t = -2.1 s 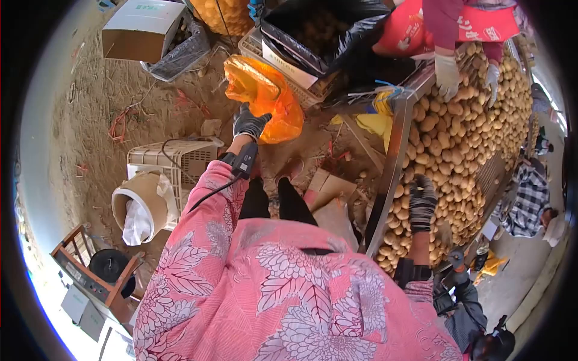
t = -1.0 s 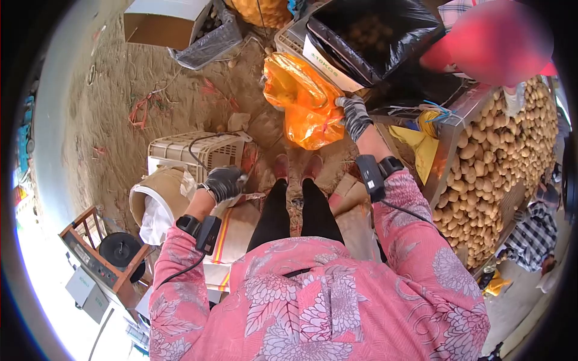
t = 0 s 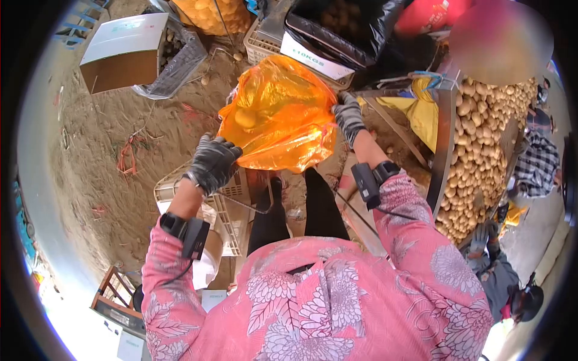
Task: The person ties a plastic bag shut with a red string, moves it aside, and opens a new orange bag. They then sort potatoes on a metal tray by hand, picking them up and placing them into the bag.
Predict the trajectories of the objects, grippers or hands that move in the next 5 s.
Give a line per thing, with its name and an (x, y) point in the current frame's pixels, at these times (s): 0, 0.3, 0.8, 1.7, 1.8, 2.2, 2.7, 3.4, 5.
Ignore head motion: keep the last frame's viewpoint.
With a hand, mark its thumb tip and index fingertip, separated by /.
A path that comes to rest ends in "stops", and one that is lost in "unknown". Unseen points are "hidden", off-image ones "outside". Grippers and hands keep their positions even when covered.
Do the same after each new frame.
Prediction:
orange plastic bag: (278, 116) (284, 111) (299, 116) (329, 187) (335, 186) (300, 171) (292, 172) (229, 184) (288, 127)
left hand: (233, 165)/(235, 154) (225, 133)/(229, 124) (264, 183)/(265, 173) (282, 184)/(290, 170) (286, 186)/(292, 174) (222, 139)/(222, 134) (177, 212)/(182, 198) (135, 213)/(137, 206) (268, 89)/(273, 76)
right hand: (333, 107)/(333, 96) (337, 103)/(337, 97) (344, 93)/(340, 84) (358, 194)/(353, 172) (368, 192)/(362, 171) (363, 206)/(359, 196) (358, 189)/(354, 180) (278, 131)/(273, 136) (327, 142)/(323, 140)

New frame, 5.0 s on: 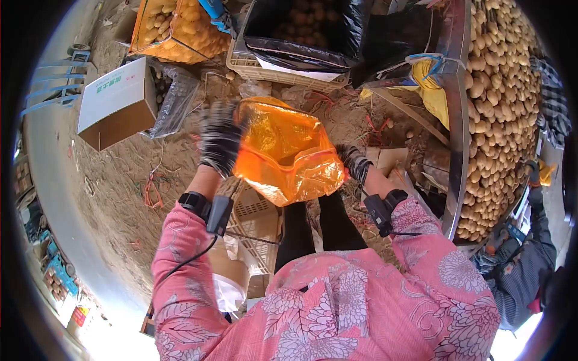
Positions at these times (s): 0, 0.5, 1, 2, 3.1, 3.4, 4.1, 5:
orange plastic bag: (284, 152) (262, 159) (266, 158) (262, 166) (270, 167) (266, 170) (266, 174) (270, 172)
left hand: (247, 127)/(248, 112) (253, 232)/(254, 202) (240, 224)/(243, 220) (229, 218)/(223, 216) (232, 201)/(233, 195) (199, 198)/(199, 195) (234, 110)/(237, 112) (240, 127)/(241, 106)
right hand: (331, 156)/(327, 154) (324, 163)/(314, 144) (283, 226)/(280, 212) (300, 234)/(286, 222) (286, 202)/(287, 200) (318, 154)/(320, 156) (310, 132)/(302, 135) (314, 127)/(306, 135)

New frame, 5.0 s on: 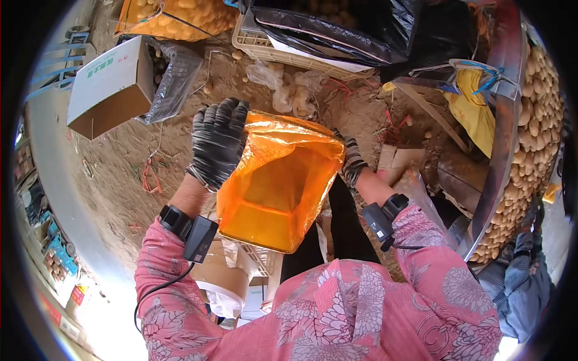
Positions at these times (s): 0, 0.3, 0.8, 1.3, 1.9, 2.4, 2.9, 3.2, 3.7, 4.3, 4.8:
orange plastic bag: (278, 180) (274, 181) (269, 178) (277, 162) stops
handful of potatoes: hidden hidden hidden hidden hidden hidden hidden (526, 187) (522, 196) (522, 203) (533, 201)
left hand: (241, 131)/(244, 103) (243, 117)/(244, 103) (230, 108)/(241, 102) (198, 134)/(197, 118) (420, 240)/(431, 220) (514, 179)/(518, 170) (524, 181)/(526, 173) (530, 192)/(524, 185) (530, 189)/(525, 190) (529, 202)/(520, 194) (544, 179)/(530, 182)
right hand: (333, 126)/(324, 135) (323, 127)/(319, 137) (323, 128)/(321, 134) (359, 161)/(356, 157) (487, 234)/(487, 230) (486, 246)/(485, 241) (521, 195)/(521, 187) (522, 207)/(524, 198) (513, 199)/(515, 194) (529, 183)/(534, 170) (530, 220)/(540, 202)

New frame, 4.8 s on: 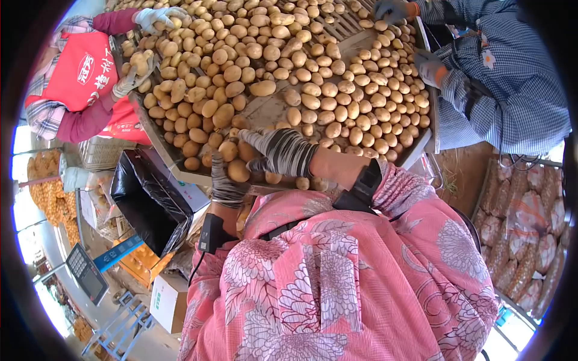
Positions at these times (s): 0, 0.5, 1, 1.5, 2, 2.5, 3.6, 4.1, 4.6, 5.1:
handful of potatoes: (238, 159) (150, 228) hidden hidden hidden hidden hidden hidden hidden hidden
handful of potatoes: hidden hidden hidden (282, 171) (285, 158) (253, 186) (193, 198) (249, 167) (254, 163) (260, 164)
left hand: (211, 148)/(239, 137) (139, 218)/(140, 216) (273, 178)/(268, 165) (282, 175)/(284, 158) (291, 152)/(296, 146) (244, 173)/(255, 163) (189, 183)/(196, 172) (251, 159)/(255, 148) (261, 169)/(265, 148) (254, 138)/(274, 136)
right hand: (255, 163)/(245, 134) (331, 139)/(328, 133) (297, 160)/(303, 147) (327, 151)/(323, 128) (399, 190)/(398, 152) (268, 178)/(257, 137) (323, 154)/(321, 149) (322, 102)/(320, 80) (310, 109)/(313, 97) (298, 123)/(294, 112)

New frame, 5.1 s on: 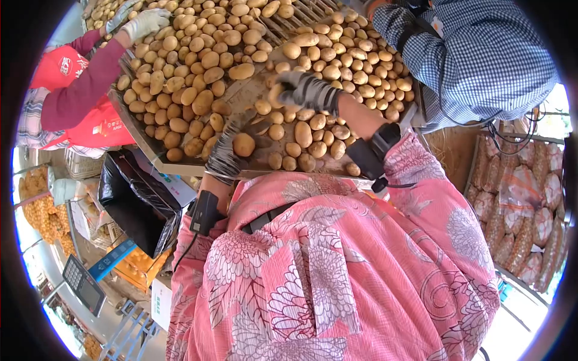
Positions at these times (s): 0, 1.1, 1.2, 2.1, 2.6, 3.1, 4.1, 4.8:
handful of potatoes: (243, 144) (243, 163) (240, 167) (207, 189) hidden hidden hidden hidden
handful of potatoes: hidden hidden hidden hidden hidden (251, 145) (268, 136) (260, 141)
left hand: (235, 118)/(256, 115) (226, 151)/(250, 145) (224, 157)/(246, 150) (182, 194)/(201, 177) (135, 205)/(134, 197) (250, 141)/(251, 135) (270, 125)/(278, 121) (260, 129)/(267, 127)
right hand: (279, 100)/(274, 90) (244, 137)/(241, 129) (239, 142)/(235, 133) (240, 150)/(224, 138) (239, 135)/(234, 119) (336, 101)/(334, 94) (372, 115)/(377, 105) (379, 124)/(383, 115)

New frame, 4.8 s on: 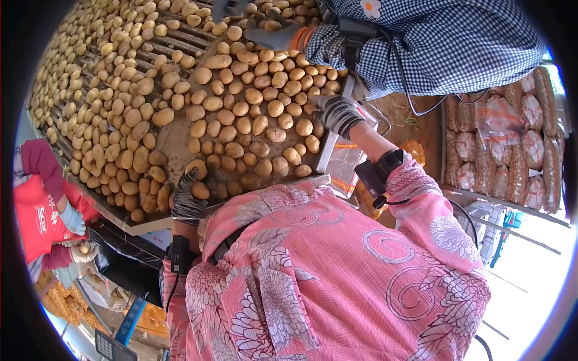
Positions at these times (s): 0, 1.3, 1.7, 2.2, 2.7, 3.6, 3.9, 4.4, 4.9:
handful of potatoes: (198, 180) (201, 182) (198, 183) (197, 185) (194, 188) (196, 188) (177, 185) (158, 215) (136, 284)
left hand: (192, 169)/(200, 163) (174, 171)/(201, 163) (172, 172)/(192, 164) (170, 175)/(193, 163) (167, 178)/(188, 166) (170, 182)/(192, 162) (152, 184)/(172, 164) (139, 226)/(143, 205) (125, 290)/(124, 286)
right hand: (312, 115)/(314, 103) (268, 124)/(273, 93) (290, 97)/(292, 81) (262, 98)/(247, 86) (280, 104)/(274, 80) (193, 168)/(184, 134) (186, 180)/(172, 143) (184, 155)/(179, 136) (250, 127)/(244, 123)

